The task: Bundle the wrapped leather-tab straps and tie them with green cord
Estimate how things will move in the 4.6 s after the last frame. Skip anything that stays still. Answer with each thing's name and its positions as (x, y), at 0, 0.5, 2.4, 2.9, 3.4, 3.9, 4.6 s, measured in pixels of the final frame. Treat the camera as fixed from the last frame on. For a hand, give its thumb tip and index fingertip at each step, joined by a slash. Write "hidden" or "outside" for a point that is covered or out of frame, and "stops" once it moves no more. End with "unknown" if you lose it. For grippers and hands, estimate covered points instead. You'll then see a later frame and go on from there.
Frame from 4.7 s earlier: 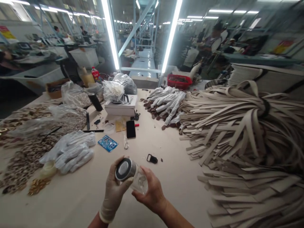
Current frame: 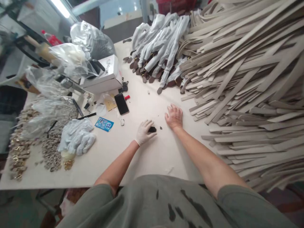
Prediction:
black tab with buckle: (152, 129) (128, 131) hidden hidden (130, 119) stops
bunch of white-wrapped leather-tab straps: (158, 47) (158, 47) (168, 63) (163, 68) (156, 83) (156, 83) hidden
left hand: (155, 132)/(154, 122) (126, 126)/(129, 125) (150, 38)/(141, 40) (150, 57)/(150, 61) (145, 82)/(146, 85) (144, 89)/(143, 91) unknown
right hand: (166, 113)/(168, 107) (167, 112)/(169, 106) (175, 31)/(185, 22) (171, 44)/(174, 38) (162, 63)/(160, 57) (172, 63)/(174, 57) (187, 48)/(191, 51)

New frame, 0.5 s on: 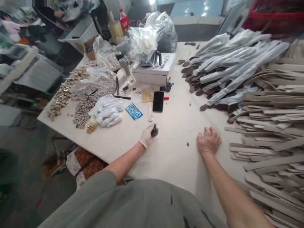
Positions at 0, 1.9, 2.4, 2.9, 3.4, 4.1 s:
black tab with buckle: (154, 132) hidden hidden (158, 120) stops
bunch of white-wrapped leather-tab straps: (230, 68) (223, 83) (217, 86) (202, 99) (202, 99) hidden
left hand: (155, 126)/(157, 126) (219, 52)/(205, 50) (211, 71)/(206, 74) (193, 94)/(190, 96) (188, 99)/(184, 101) unknown
right hand: (201, 133)/(206, 129) (255, 53)/(275, 48) (243, 66)/(249, 61) (222, 82)/(221, 75) (236, 87)/(241, 81) (263, 78)/(264, 83)

